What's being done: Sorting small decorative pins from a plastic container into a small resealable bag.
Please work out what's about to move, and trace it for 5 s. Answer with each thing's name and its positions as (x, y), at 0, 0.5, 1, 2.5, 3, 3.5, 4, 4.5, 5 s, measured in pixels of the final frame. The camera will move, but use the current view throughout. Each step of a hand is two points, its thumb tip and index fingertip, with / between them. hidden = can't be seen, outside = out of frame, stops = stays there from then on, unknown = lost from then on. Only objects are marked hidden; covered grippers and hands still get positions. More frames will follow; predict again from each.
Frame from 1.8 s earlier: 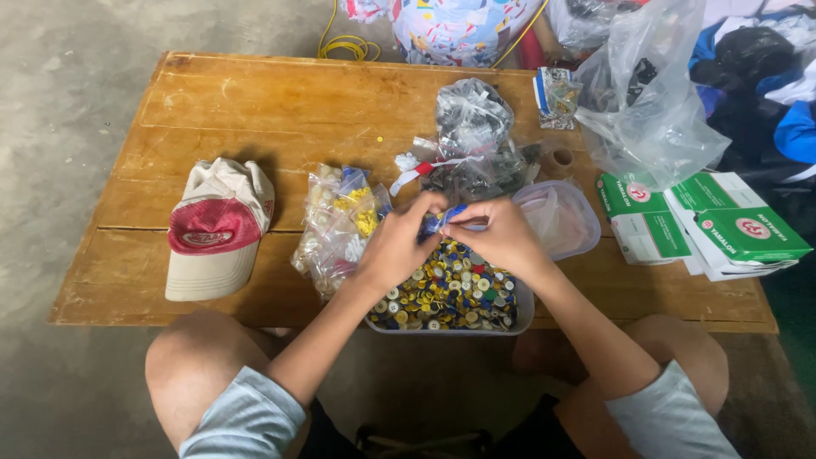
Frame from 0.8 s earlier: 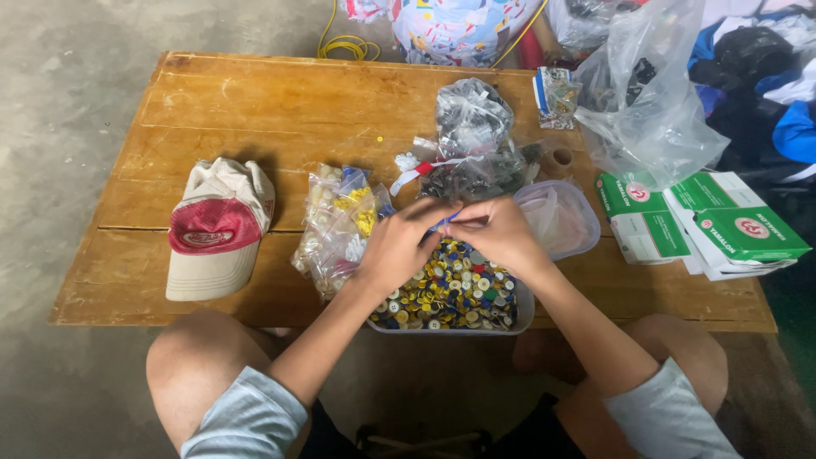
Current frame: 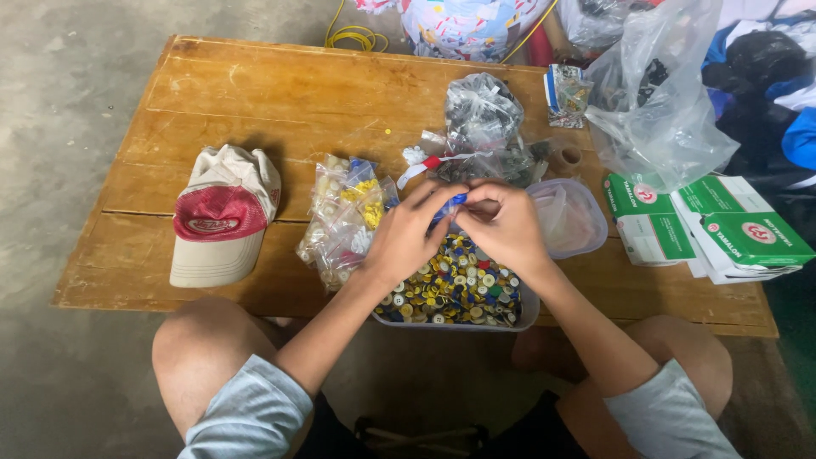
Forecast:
small zip bag of blue buttons: (450, 207) (452, 210) (442, 210) (439, 244) (453, 254) (440, 236) (436, 199) (391, 186) (412, 210)
left hand: (443, 217)/(469, 188) (444, 220)/(469, 196) (442, 218)/(458, 198) (430, 251)/(441, 257) (439, 254)/(455, 253) (437, 219)/(446, 189) (421, 197)/(431, 195) (398, 186)/(409, 172) (412, 209)/(397, 210)
right hand: (455, 214)/(459, 203) (454, 216)/(462, 210) (452, 211)/(451, 204) (485, 225)/(477, 216) (477, 262)/(475, 260) (463, 219)/(452, 211) (467, 197)/(466, 188) (488, 210)/(497, 203) (504, 218)/(539, 207)

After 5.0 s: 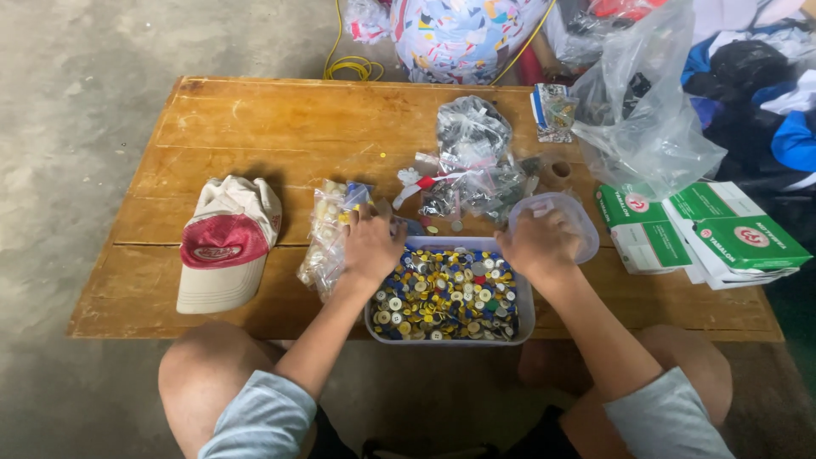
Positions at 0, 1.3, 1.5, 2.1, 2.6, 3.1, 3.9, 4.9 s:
stack of empty clear zip bags: (551, 217) (448, 220) (451, 223) (513, 195) hidden hidden (550, 230) (550, 230)
small clear zip bag: hidden (436, 217) (436, 219) (423, 206) (429, 217) (441, 220) (430, 243) (448, 230)
left hand: (406, 227)/(392, 228) (427, 225)/(438, 220) (432, 229)/(437, 223) (425, 219)/(429, 219) (430, 225)/(430, 237) (431, 233)/(430, 241) (429, 228)/(436, 248) (444, 237)/(443, 225)
right hand: (496, 231)/(530, 219) (459, 210)/(465, 206) (447, 218)/(448, 214) (512, 185)/(522, 183) (516, 221)/(527, 228) (532, 225)/(541, 225) (434, 259)/(437, 251) (460, 226)/(462, 223)

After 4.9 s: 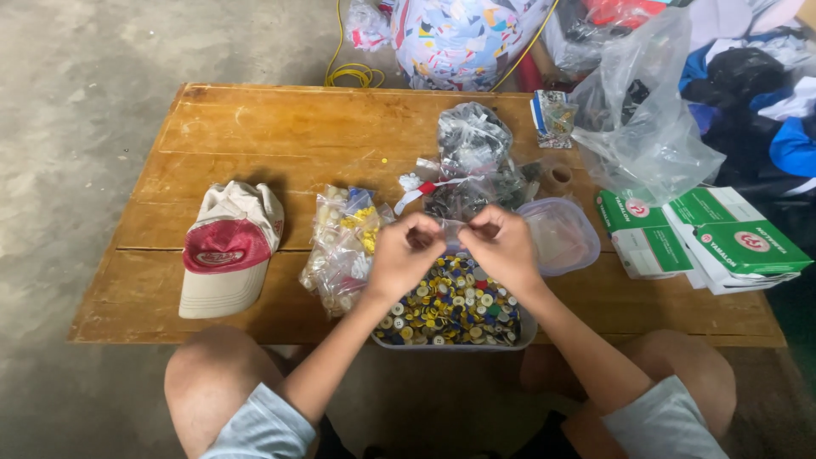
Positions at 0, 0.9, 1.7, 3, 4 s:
small clear zip bag: (451, 236) (435, 246) (441, 244) (422, 260) (419, 273)
left hand: (447, 243)/(446, 232) (446, 264)/(450, 227) (445, 232)/(450, 235) (439, 267)/(439, 251) (428, 294)/(425, 265)
right hand: (463, 233)/(465, 229) (446, 248)/(437, 242) (453, 257)/(430, 234) (453, 301)/(460, 297) (450, 281)/(445, 274)

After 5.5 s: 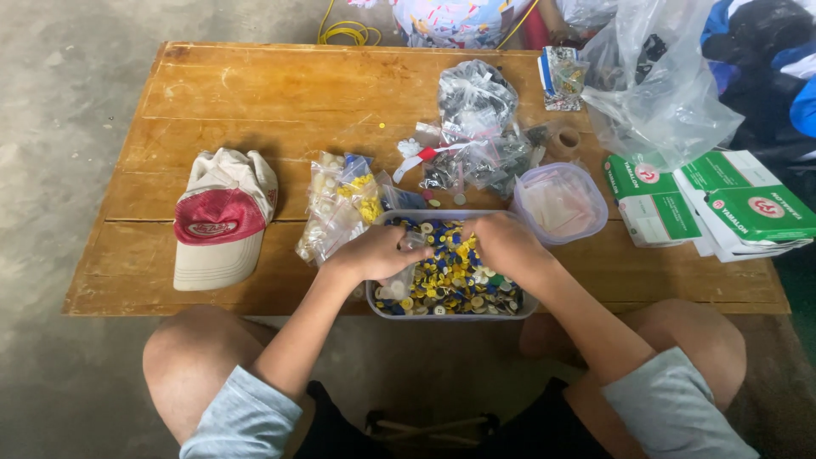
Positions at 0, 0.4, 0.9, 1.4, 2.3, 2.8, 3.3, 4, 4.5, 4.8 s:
small clear zip bag: (407, 255) (422, 278) (412, 254) (422, 237) (430, 240) (431, 242) (431, 241) (433, 240) (430, 231) (424, 222)
left hand: (435, 249)/(406, 245) (441, 274)/(421, 269) (449, 243)/(420, 241) (439, 252)/(420, 236) (431, 245)/(433, 242) (435, 246)/(433, 243) (433, 251)/(429, 245) (434, 248)/(432, 244) (436, 240)/(440, 235) (440, 235)/(441, 223)
right hand: (474, 241)/(471, 239) (480, 277)/(482, 264) (459, 252)/(449, 241) (449, 280)/(443, 279) (453, 258)/(452, 246) (455, 255)/(459, 240) (459, 244)/(459, 244) (461, 255)/(461, 246) (455, 233)/(447, 228) (448, 232)/(440, 224)

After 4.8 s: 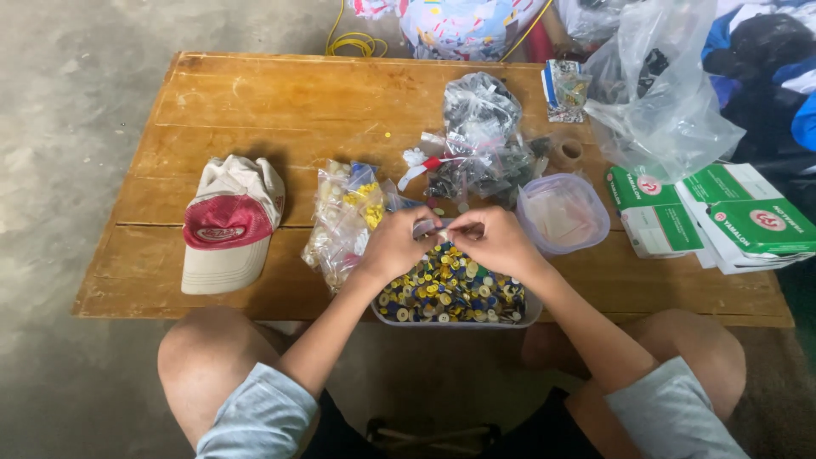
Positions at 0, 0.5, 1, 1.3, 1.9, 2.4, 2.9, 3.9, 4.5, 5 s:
small clear zip bag: (428, 228) (427, 222) (438, 221) (433, 223) (431, 226) (429, 222) (432, 220) (435, 223) (424, 212) (414, 212)
small white button: (445, 233) (451, 221) (454, 206) (451, 209) (439, 223) hidden hidden hidden hidden hidden
left hand: (443, 241)/(445, 229) (448, 236)/(443, 226) (457, 216)/(445, 209) (452, 237)/(447, 206) (453, 241)/(446, 206) (459, 238)/(451, 206) (455, 231)/(451, 211) (444, 235)/(446, 213) (444, 209)/(430, 236) (434, 201)/(432, 228)
right hand: (452, 239)/(444, 230) (459, 218)/(451, 213) (462, 205)/(457, 196) (460, 209)/(452, 203) (450, 221)/(438, 214) (454, 221)/(437, 215) (454, 213)/(444, 214) (450, 216)/(437, 209) (448, 259)/(455, 242) (447, 271)/(445, 254)

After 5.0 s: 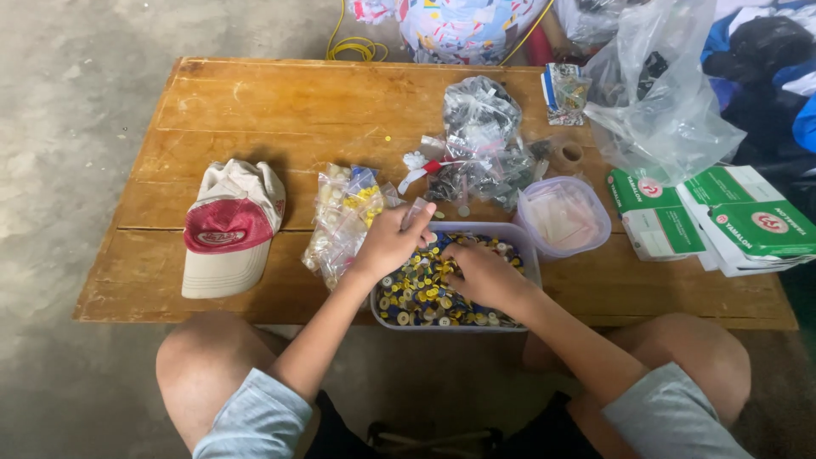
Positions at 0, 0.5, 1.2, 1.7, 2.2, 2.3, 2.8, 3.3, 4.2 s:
small clear zip bag: (414, 215) (409, 205) (414, 212) (416, 209) (423, 229) (425, 240) (426, 244) (426, 244) (416, 222)
left hand: (434, 204)/(432, 231) (427, 192)/(429, 219) (434, 199)/(432, 204) (431, 196)/(427, 213) (453, 229)/(427, 234) (447, 263)/(428, 237) (425, 276)/(426, 237) (415, 275)/(422, 251) (437, 221)/(427, 230)
right hand: (448, 274)/(446, 257) (443, 265)/(434, 262) (447, 262)/(440, 258) (421, 304)/(412, 304) (459, 275)/(466, 262) (459, 272)/(474, 271) (442, 278)/(446, 275) (446, 275)/(446, 264) (463, 257)/(462, 252)

